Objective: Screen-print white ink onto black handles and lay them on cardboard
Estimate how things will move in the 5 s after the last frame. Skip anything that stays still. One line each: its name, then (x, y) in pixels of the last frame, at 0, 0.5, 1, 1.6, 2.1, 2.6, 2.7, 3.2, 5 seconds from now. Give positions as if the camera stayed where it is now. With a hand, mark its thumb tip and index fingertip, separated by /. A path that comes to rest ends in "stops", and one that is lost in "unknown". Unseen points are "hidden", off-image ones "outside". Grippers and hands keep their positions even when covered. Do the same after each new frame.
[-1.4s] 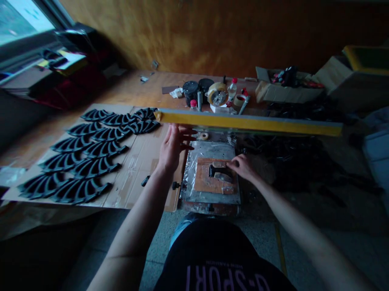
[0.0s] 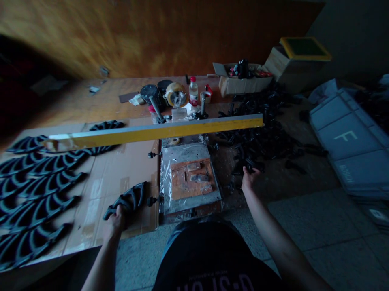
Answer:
screen-printing frame with green mesh: (176, 132) (176, 132) (176, 132) (188, 164) (181, 160) (195, 169) (193, 174) (192, 173) (197, 124)
ink-covered squeegee: (179, 115) (179, 115) (179, 115) (179, 115) (179, 115) (179, 115) (179, 115) (191, 171) (184, 112)
black plastic handle: (250, 167) (243, 163) (188, 178) hidden hidden hidden hidden hidden (104, 222)
left hand: (122, 205)/(124, 216) (115, 216)/(120, 223) (122, 182)/(133, 182) (113, 166)/(142, 162) (109, 164)/(137, 159) (126, 174)/(146, 172) (147, 183)/(155, 178) (163, 186)/(164, 182) (113, 215)/(119, 223)
right hand: (244, 167)/(250, 166) (245, 163)/(249, 160) (188, 178)/(188, 176) (225, 137)/(223, 135) (186, 188)/(185, 177) (224, 144)/(223, 138) (210, 143)/(212, 129) (197, 177)/(193, 182) (232, 167)/(229, 166)

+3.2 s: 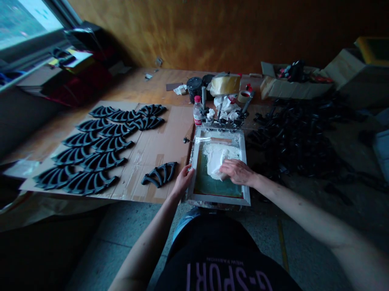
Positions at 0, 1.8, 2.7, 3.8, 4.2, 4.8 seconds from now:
screen-printing frame with green mesh: (219, 167) (233, 121) (224, 167) (220, 170) (241, 119) (237, 121)
ink-covered squeegee: (221, 163) (224, 107) (224, 107) (220, 142) hidden hidden
black plastic handle: hidden (257, 169) hidden hidden (222, 166) (166, 184)
left hand: (195, 169)/(194, 166) (149, 181)/(151, 190) (186, 156)/(191, 155) (192, 164)/(190, 159) (177, 116)/(191, 119) (156, 182)/(164, 186)
right hand: (227, 170)/(222, 174) (259, 172)/(257, 170) unknown

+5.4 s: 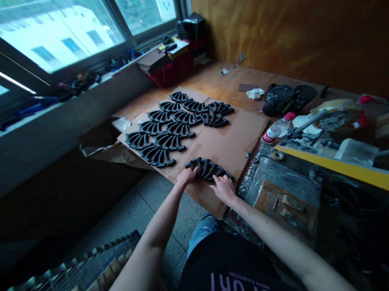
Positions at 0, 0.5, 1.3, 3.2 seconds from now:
screen-printing frame with green mesh: (340, 166) (340, 166) (340, 166) (281, 205)
ink-covered squeegee: (356, 153) (356, 153) (356, 153) (319, 194)
row of nested black handles: (207, 169) (207, 164) (207, 132) (220, 141)
black plastic handle: (199, 169) (197, 162) (198, 130) hidden
black plastic handle: (193, 170) (191, 163) (194, 129) hidden
black plastic handle: (228, 177) (225, 168) (234, 173) outside
right hand: (212, 187)/(214, 178) (217, 189)/(215, 186) (214, 190)/(215, 187) (302, 195)/(302, 189)

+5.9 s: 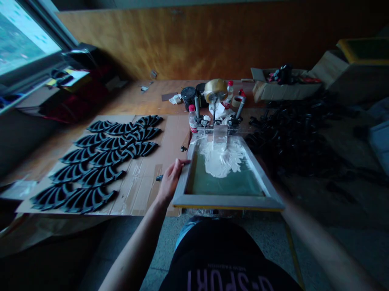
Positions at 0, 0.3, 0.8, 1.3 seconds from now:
ink-covered squeegee: (220, 136) (216, 152) (216, 170) (221, 139)
left hand: (180, 161)/(190, 162) (194, 177)/(191, 169) (194, 177)/(191, 171) (182, 162)/(189, 161)
right hand: (245, 159)/(240, 159) (219, 157)/(218, 151) (222, 175)/(219, 177) (235, 132)/(237, 124)

